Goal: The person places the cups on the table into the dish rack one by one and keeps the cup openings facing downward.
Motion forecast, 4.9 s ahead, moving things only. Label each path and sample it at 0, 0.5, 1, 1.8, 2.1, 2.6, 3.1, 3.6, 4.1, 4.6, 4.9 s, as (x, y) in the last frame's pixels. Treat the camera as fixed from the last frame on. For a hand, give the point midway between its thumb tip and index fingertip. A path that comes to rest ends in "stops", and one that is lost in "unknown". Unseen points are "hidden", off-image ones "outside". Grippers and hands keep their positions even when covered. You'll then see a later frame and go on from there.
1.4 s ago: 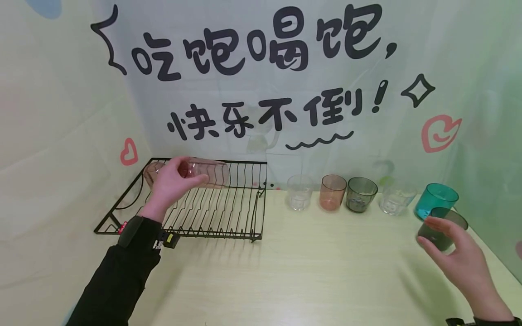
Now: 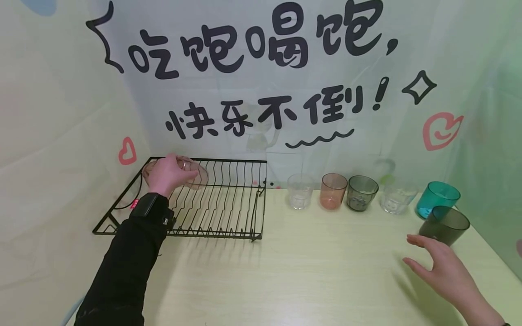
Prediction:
left hand: (190, 170) (182, 175) (182, 176) (188, 177) (187, 177) (187, 177) (185, 176) (185, 173) (188, 172) (194, 175) (196, 182)
right hand: (396, 244) (397, 246) (409, 236) (419, 227) (420, 227) (424, 227) (427, 224) stops

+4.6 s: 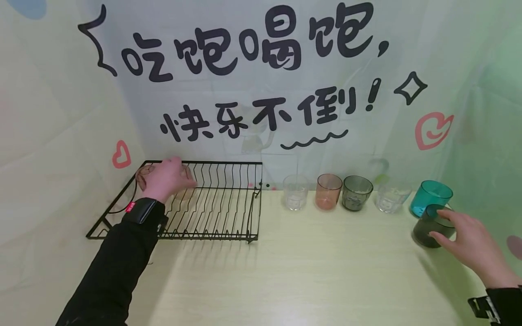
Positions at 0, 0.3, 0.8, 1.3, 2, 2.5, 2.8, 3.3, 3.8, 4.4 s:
tall dark gray cup: (436, 225) (436, 225) (436, 225) (436, 225) (435, 227) (436, 227) (436, 227) (437, 229) (438, 229) (420, 226)
left hand: (189, 178) (192, 184) (201, 183) (212, 190) (225, 199) unknown
right hand: (424, 221) (423, 222) (420, 223) (418, 225) (422, 226) (423, 229) (422, 230) (424, 230) (425, 232) (412, 233)

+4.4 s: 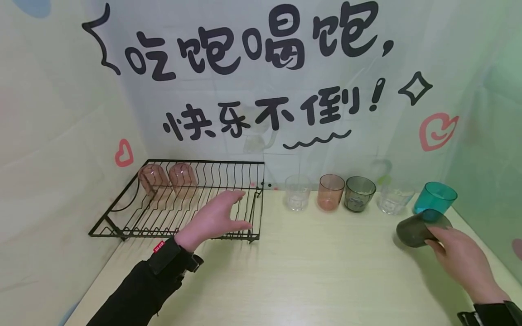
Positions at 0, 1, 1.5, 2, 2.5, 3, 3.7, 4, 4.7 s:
tall dark gray cup: (423, 228) (390, 216) (377, 210) (363, 208) (348, 206) (335, 203) (325, 200) (322, 200) (315, 202)
left hand: (246, 207) (254, 201) (256, 200) (261, 200) (270, 201) (276, 200) (285, 199) (288, 200) (294, 200)
right hand: (415, 235) (389, 227) (377, 222) (365, 221) (351, 218) (342, 215) (333, 210) (330, 211) (324, 213)

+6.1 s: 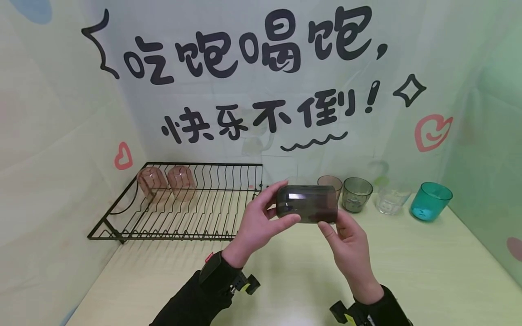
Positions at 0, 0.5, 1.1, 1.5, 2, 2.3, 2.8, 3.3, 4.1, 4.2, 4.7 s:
tall dark gray cup: (307, 204) (305, 205) (295, 201) (287, 197) (277, 193) (271, 193) (263, 191) (256, 190) (243, 186) (242, 186) (234, 182)
left hand: (287, 197) (287, 198) (278, 195) (270, 191) (261, 188) (255, 188) (248, 186) (243, 184) (234, 181) (232, 180) (225, 175)
right hand: (314, 215) (316, 216) (323, 216) (327, 216) (337, 217) (342, 218) (350, 217) (358, 218) (370, 219) (371, 219) (376, 220)

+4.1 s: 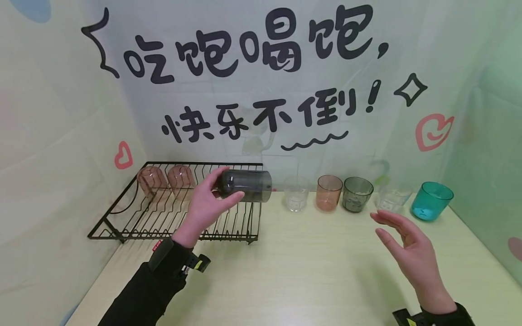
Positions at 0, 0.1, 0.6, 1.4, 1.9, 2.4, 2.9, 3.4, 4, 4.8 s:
tall dark gray cup: (244, 186) (242, 185) (235, 181) (226, 176) (221, 176) (216, 178) (213, 178) (211, 179) (210, 182) (209, 183)
left hand: (234, 180) (233, 179) (226, 175) (219, 168) (216, 169) (213, 175) stops
right hand: (370, 218) (372, 219) (377, 220) (386, 220) (386, 222) (392, 223) (396, 223) (400, 222) (408, 217) (406, 218)

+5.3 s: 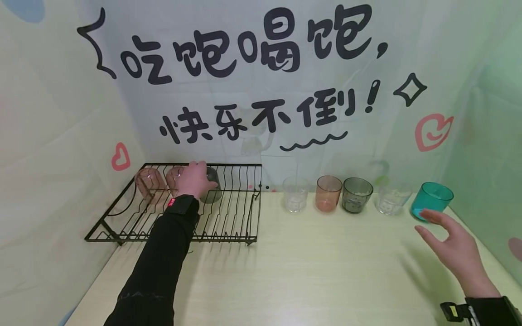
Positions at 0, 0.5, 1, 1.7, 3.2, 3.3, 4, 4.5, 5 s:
left hand: (210, 176) (210, 172) (209, 171) (220, 178) (234, 212) (235, 214) (240, 224) (241, 225) (242, 221)
right hand: (410, 216) (414, 210) (416, 206) (417, 204) (416, 195) (416, 195) (412, 201) (416, 203) (417, 207)

